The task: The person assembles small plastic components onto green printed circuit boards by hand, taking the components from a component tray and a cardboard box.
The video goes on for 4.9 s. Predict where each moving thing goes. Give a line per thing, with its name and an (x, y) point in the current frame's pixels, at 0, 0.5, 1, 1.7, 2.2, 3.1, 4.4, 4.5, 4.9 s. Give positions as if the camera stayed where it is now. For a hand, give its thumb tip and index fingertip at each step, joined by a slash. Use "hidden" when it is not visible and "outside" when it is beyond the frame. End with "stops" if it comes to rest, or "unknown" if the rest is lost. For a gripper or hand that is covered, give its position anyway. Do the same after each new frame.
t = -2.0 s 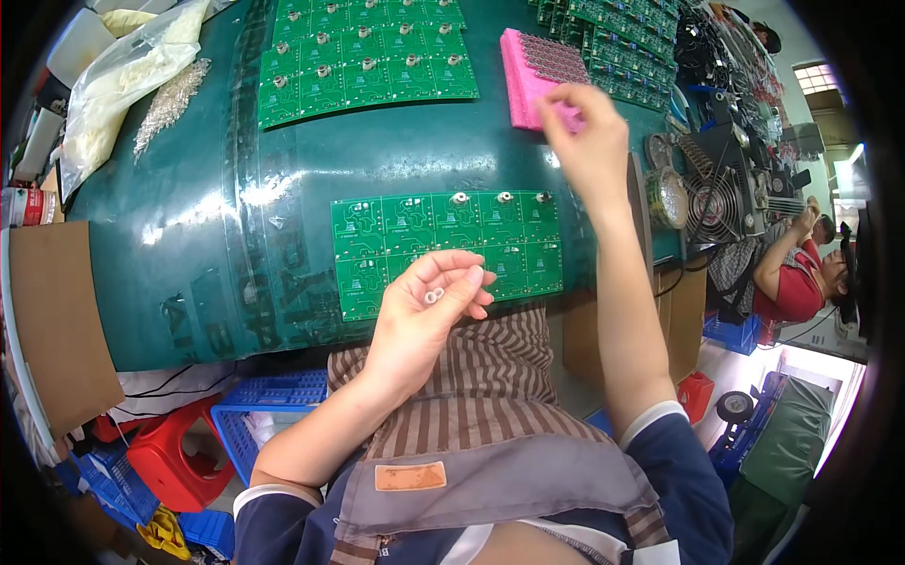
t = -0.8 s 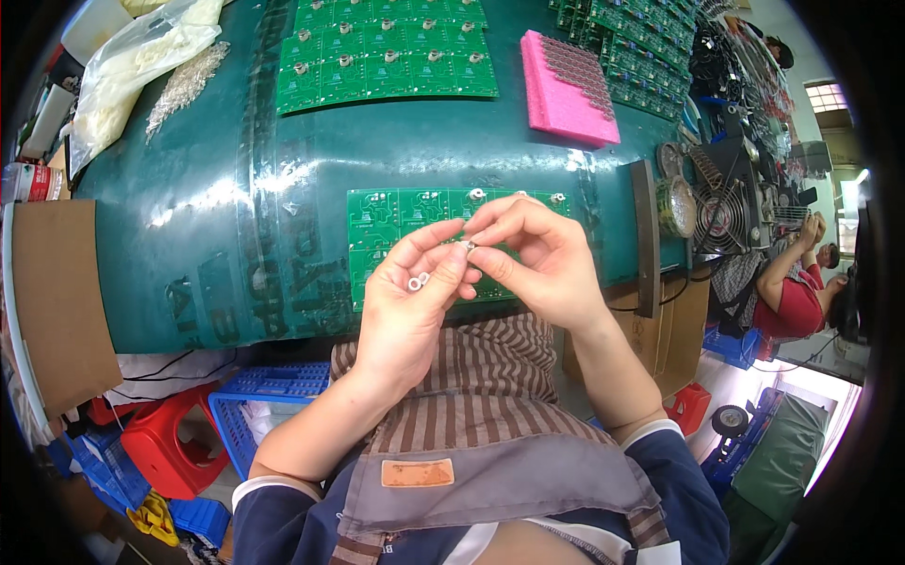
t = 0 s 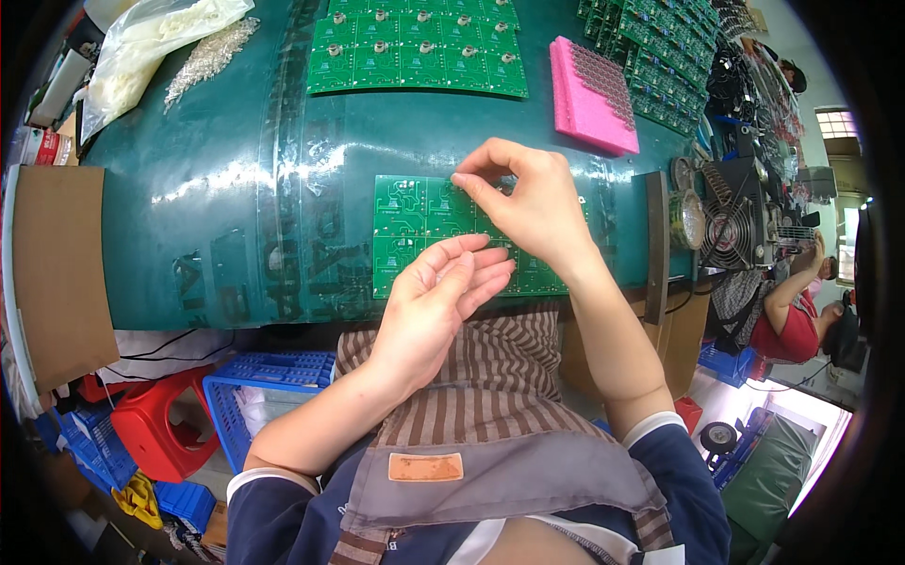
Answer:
handful of white plastic spacers: hidden hidden (449, 290) (426, 265) (425, 268) (425, 266) hidden hidden (437, 278)
small metal component: hidden hidden hidden (496, 218) (490, 245) (407, 175) stops
left hand: (470, 250)/(486, 238) (467, 249)/(488, 242) (485, 263)/(496, 261) (468, 247)/(470, 220) (470, 252)/(470, 223) (449, 250)/(461, 232) (434, 248)/(461, 242) stops
right hand: (467, 178)/(471, 171) (466, 190)/(475, 184) (591, 88)/(600, 84) (516, 216)/(517, 207) (499, 254)/(500, 243) (422, 171)/(423, 163) stops

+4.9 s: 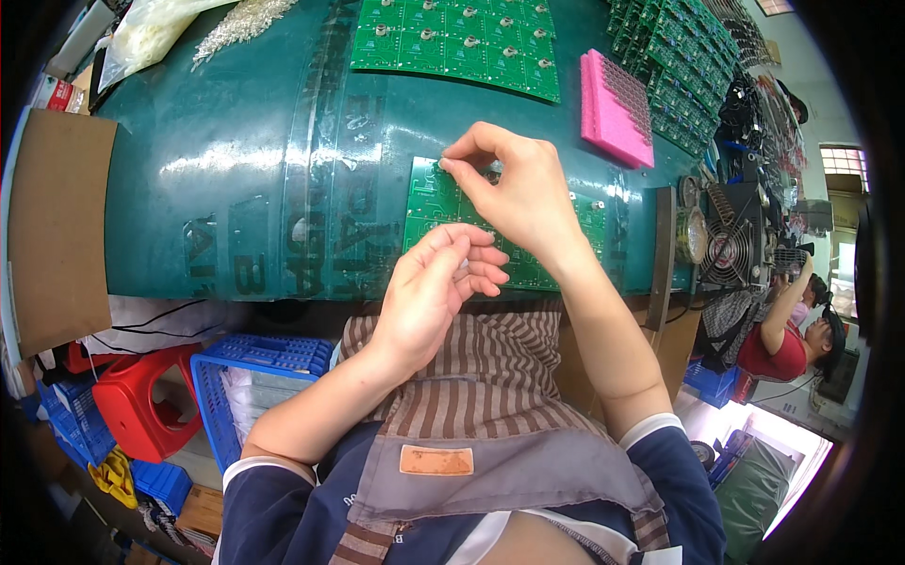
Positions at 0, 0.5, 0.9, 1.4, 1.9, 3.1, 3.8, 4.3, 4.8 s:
handful of white plastic spacers: (462, 264) (472, 264) (479, 265) (488, 265) (498, 273) (486, 293) (487, 293) (485, 289) (483, 286)
small metal component: hidden hidden hidden (605, 163) (563, 266) (596, 245) stops
left hand: (459, 235)/(487, 236) (466, 238)/(482, 241) (484, 256)/(491, 254) (526, 258)/(526, 245) (534, 265)/(534, 255) (521, 271)/(534, 275) (528, 284)/(534, 276) (532, 291)/(538, 278) (530, 276)/(529, 265)
right hand: (455, 162)/(458, 156) (467, 167)/(465, 157) (636, 127)/(642, 127) (608, 177)/(611, 170) (561, 274)/(564, 263) (600, 249)/(604, 245) (597, 254)/(601, 245) (638, 131)/(645, 131) (609, 202)/(612, 196)

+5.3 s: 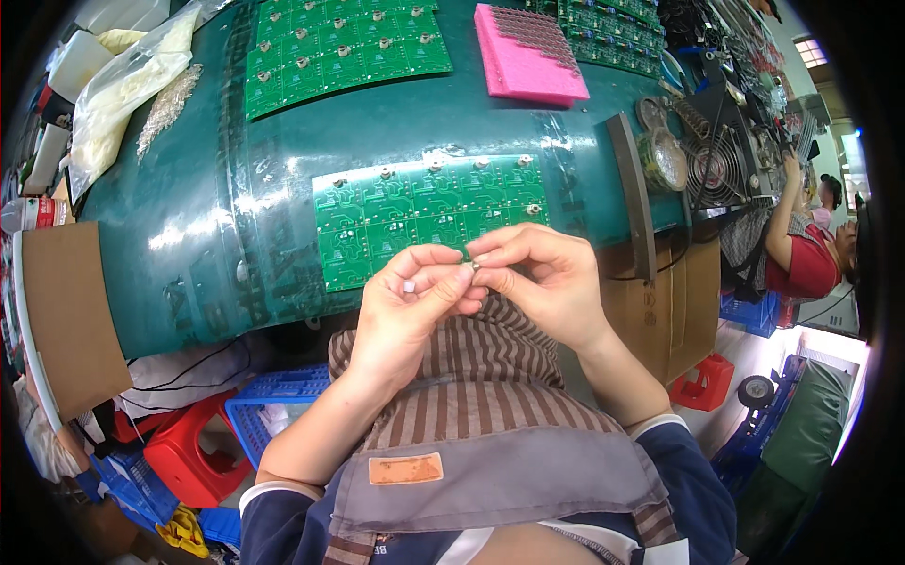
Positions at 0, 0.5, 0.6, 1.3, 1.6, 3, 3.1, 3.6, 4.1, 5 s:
handful of white plastic spacers: (409, 285) hidden hidden hidden hidden (478, 295) (472, 285) (457, 267) (456, 265) hidden
small metal component: (474, 266) (492, 208) stops
small metal component: hidden hidden hidden hidden hidden (579, 70) (539, 99) (470, 263) (474, 256) (458, 253)
left hand: (459, 269)/(459, 256) (468, 303)/(483, 286) (465, 305)/(483, 288) (460, 297)/(477, 295) (470, 310)/(482, 299) (471, 300)/(476, 279) (462, 288)/(468, 270) (446, 272)/(452, 255) (450, 275)/(451, 254) (308, 136)/(304, 113)
right hand: (484, 269)/(485, 261) (508, 205)/(511, 198) (506, 204)/(508, 198) (503, 214)/(508, 208) (507, 208)/(510, 207) (581, 75)/(586, 75) (550, 114)/(554, 112) (484, 269)/(482, 256) (496, 267)/(494, 252) (480, 264)/(477, 252)

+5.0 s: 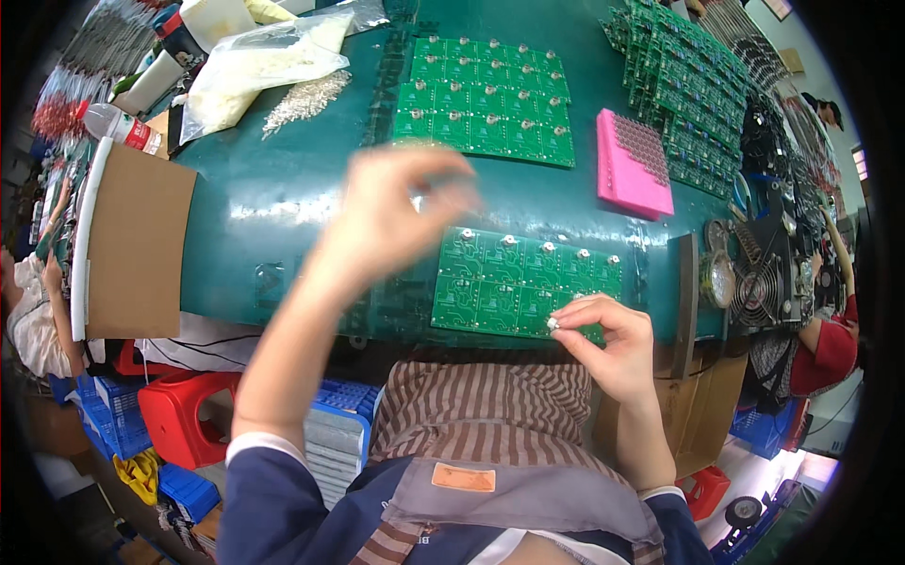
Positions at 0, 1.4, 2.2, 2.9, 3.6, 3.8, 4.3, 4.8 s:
handful of white plastic spacers: hidden hidden (310, 234) (432, 318) (463, 343) (467, 339) (476, 330) (474, 338)
small metal component: (553, 323) (540, 286) stops
small metal component: hidden hidden hidden hidden hidden hidden (540, 307) (514, 326)
left hand: (451, 190)/(449, 167) (268, 52)/(271, 45) (323, 183)/(352, 176) (430, 274)/(454, 296) (483, 310)/(505, 308) (502, 315)/(522, 309) (510, 316)/(526, 308) (503, 323)/(520, 322)
right hand: (559, 335)/(561, 325) (550, 293)/(553, 288) (553, 290)/(557, 285) (549, 291)/(554, 287) (618, 208)/(623, 201) (643, 159)/(649, 159) (549, 302)/(550, 296) (525, 329)/(528, 321)

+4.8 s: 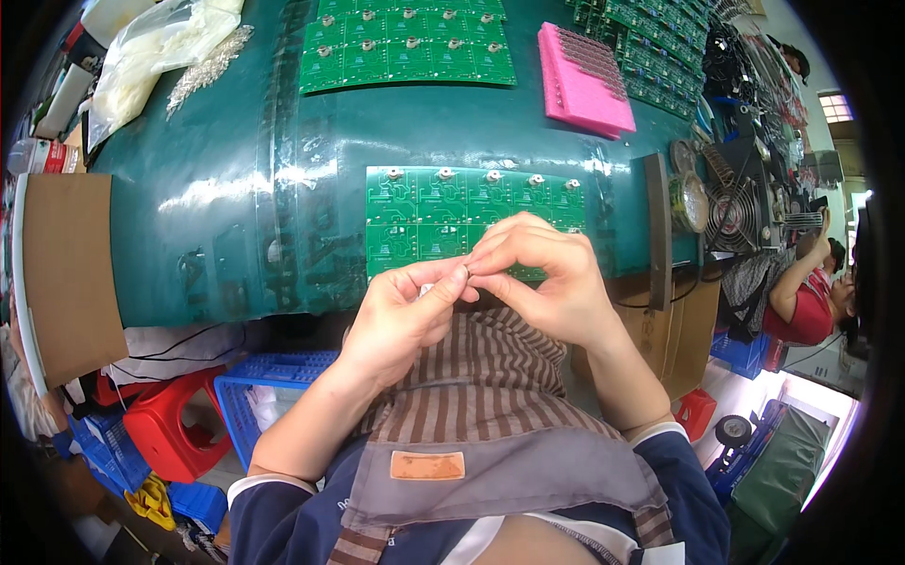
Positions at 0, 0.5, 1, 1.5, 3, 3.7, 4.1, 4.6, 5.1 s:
small metal component: (468, 273) (451, 222) (447, 223) (447, 225) (446, 228) hidden hidden hidden hidden
small metal component: hidden hidden hidden hidden (472, 274) (402, 228) (394, 223) stops
left hand: (456, 270)/(476, 266) (447, 290)/(469, 275) (442, 290)/(465, 283) (442, 292)/(463, 285) (443, 272)/(462, 256) (422, 279)/(455, 287) (434, 302)/(461, 284) (449, 332)/(476, 325) (447, 311)/(464, 301)
right hand: (482, 274)/(485, 265) (463, 220)/(465, 210) (462, 221)/(466, 215) (461, 225)/(469, 221) (484, 275)/(482, 266) (423, 226)/(425, 215) (409, 213)/(413, 208) (410, 220)/(417, 216) (410, 223)/(419, 217)

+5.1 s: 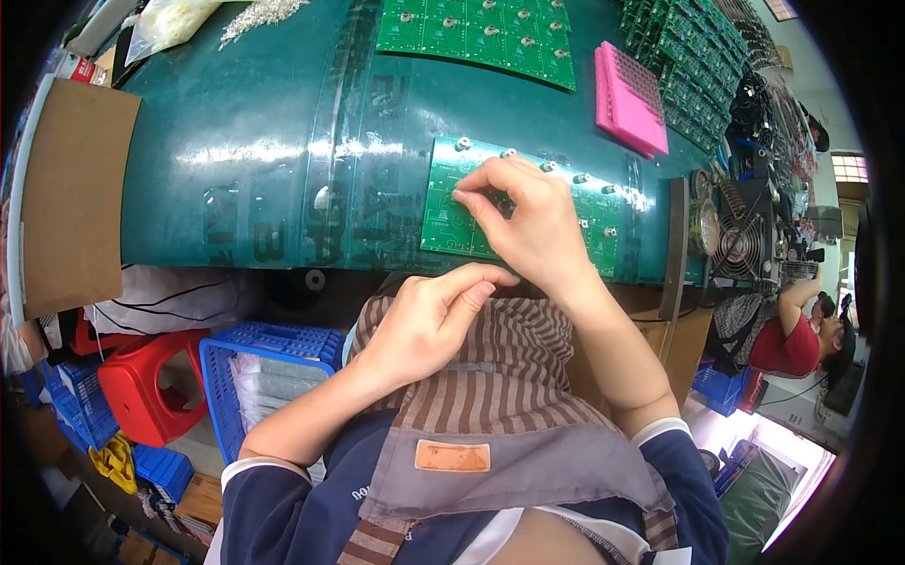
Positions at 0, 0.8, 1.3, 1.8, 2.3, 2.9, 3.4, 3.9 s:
green circuit board panel: (520, 208) (520, 208) (507, 169) (479, 108) (495, 65) (492, 74) stops
green circuit board panel: hidden hidden hidden hidden (708, 56) (506, 208) (488, 204) (488, 204)
handful of white plastic spacers: hidden hidden hidden hidden hidden (310, 126) (494, 218) (499, 189)
small metal component: hidden hidden (474, 109) (441, 59) (458, 20) stops
small metal component: (462, 144) (441, 116) (428, 100) (397, 53) (416, 12) (426, 9) stops
small metal component: (609, 232) (609, 232) (592, 186) (566, 126) (570, 86) stops
small metal component: (588, 221) (588, 221) (565, 175) (534, 116) (539, 74) stops
small metal component: hidden hidden (516, 166) (488, 110) (497, 62) stops
small metal component: hidden hidden (461, 158) (434, 107) (448, 54) (457, 50) stops
small metal component: (455, 194) (459, 197) (415, 153) (389, 102) (407, 48) (419, 41) stops
left hand: (495, 285)/(506, 280) (496, 273)/(490, 266) (465, 219)/(473, 192) (440, 159)/(442, 135) (458, 104)/(456, 80) (322, 60)/(346, 49) (500, 169)/(512, 184) (496, 157)/(510, 179)
right hand: (467, 195)/(478, 191) (471, 208)/(475, 188) (683, 77)/(701, 60) (677, 51)/(702, 18) (720, 80)/(762, 66) (470, 235)/(475, 217) (657, 128)/(665, 124) (663, 131)/(667, 124)

